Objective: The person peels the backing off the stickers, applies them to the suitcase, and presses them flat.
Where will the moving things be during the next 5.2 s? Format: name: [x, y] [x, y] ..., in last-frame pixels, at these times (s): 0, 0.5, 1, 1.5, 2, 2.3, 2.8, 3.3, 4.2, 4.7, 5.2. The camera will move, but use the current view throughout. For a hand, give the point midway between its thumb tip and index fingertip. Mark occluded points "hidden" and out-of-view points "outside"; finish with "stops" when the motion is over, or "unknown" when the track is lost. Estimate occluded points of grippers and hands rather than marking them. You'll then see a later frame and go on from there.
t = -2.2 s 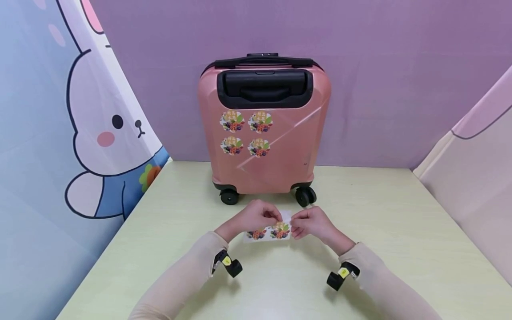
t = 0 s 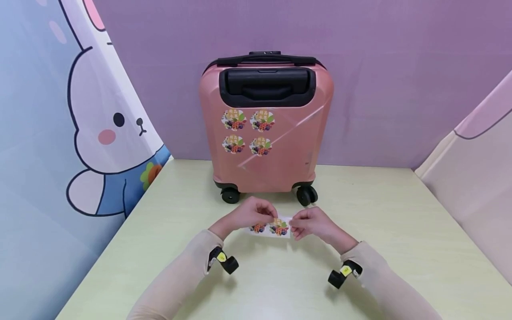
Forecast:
round fruit sticker: [279, 227] [278, 227] [277, 226] [275, 223] [272, 222] [274, 222] [273, 223] [270, 223] [254, 203] [242, 193] [233, 186]
round fruit sticker: [258, 227] [259, 226] [262, 229] [268, 234] stops
white sticker backing sheet: [269, 227] [271, 228] [275, 228] stops
left hand: [274, 220] [273, 219] [271, 217] [270, 215] [267, 212] [267, 212] [267, 214] [265, 213] [247, 192] [233, 184] [223, 176]
right hand: [288, 226] [291, 226] [294, 233] [301, 230] [296, 220] [285, 224] [280, 228] [278, 228] [261, 207] [249, 196] [238, 189]

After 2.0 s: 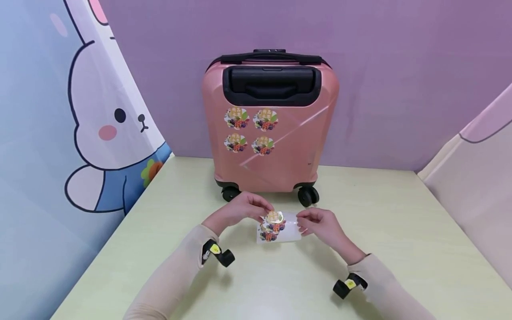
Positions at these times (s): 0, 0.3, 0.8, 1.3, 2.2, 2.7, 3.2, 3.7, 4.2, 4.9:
round fruit sticker: [274, 222] [275, 222] [274, 224] [272, 223] [256, 203] [244, 192] [235, 185] [229, 176] [229, 171] [233, 167]
left hand: [268, 212] [269, 212] [269, 214] [266, 213] [249, 192] [235, 183] [224, 174] [220, 168] [218, 165] [217, 170]
right hand: [297, 220] [286, 224] [282, 229] [279, 229] [262, 207] [250, 196] [240, 189] [237, 184] [237, 180] [238, 179]

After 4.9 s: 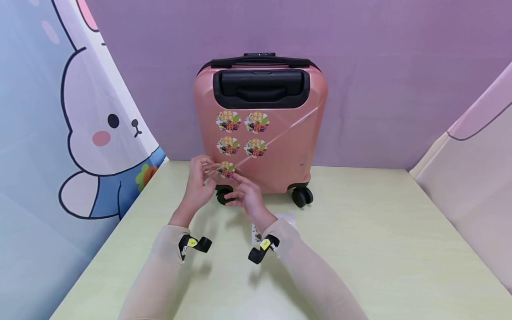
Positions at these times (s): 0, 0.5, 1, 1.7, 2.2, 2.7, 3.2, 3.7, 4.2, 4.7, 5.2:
left hand: [210, 173] [209, 173] [209, 174] [208, 173] [209, 174] [213, 181] [214, 177] [211, 170] [211, 177] [214, 181] [224, 191]
right hand: [232, 181] [231, 182] [231, 181] [232, 188] [232, 183] [229, 181] [230, 182] [232, 176] [233, 178] [232, 182] [242, 191]

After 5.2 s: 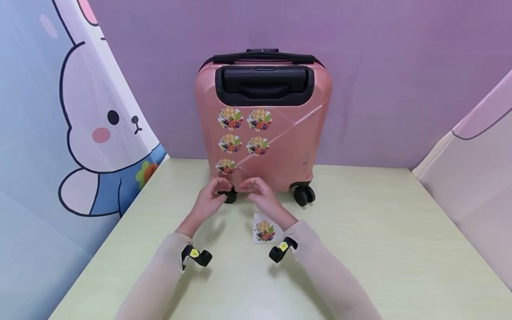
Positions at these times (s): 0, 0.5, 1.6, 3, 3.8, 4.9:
left hand: [225, 190] [236, 206] [255, 225] [258, 227] [256, 227] [254, 228]
right hand: [244, 190] [254, 199] [266, 222] [268, 227] [270, 229] [273, 232]

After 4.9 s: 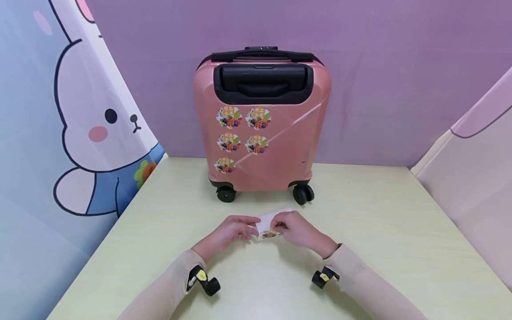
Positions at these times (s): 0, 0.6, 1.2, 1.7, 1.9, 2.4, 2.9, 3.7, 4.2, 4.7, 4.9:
round fruit sticker: [270, 234] [274, 235] [278, 239] [279, 235] [277, 232] [272, 226] [270, 223] [269, 223] [266, 215] [265, 205] [263, 201]
left hand: [253, 227] [253, 228] [253, 235] [249, 234] [249, 235] [252, 230] [257, 229] [257, 229] [254, 225] [255, 218] [253, 216]
right hand: [272, 231] [274, 234] [277, 234] [278, 229] [276, 226] [271, 218] [272, 214] [271, 211] [269, 205] [268, 197] [267, 194]

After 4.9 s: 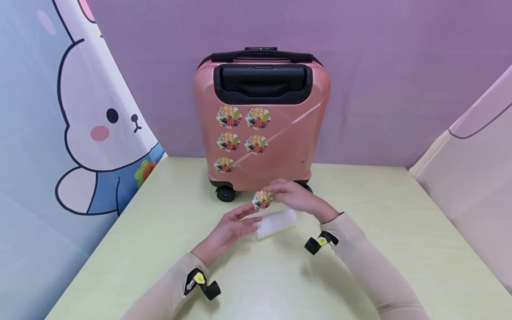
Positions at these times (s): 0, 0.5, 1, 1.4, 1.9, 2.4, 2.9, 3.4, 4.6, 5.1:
round fruit sticker: [262, 200] [261, 190] [258, 181] [258, 175] [256, 170] [255, 169] stops
left hand: [252, 215] [250, 207] [248, 197] [248, 190] [247, 185] [246, 183] [246, 182] stops
right hand: [266, 193] [264, 185] [262, 175] [260, 168] [259, 164] [258, 165] [258, 165] [257, 169] [257, 169] [260, 163]

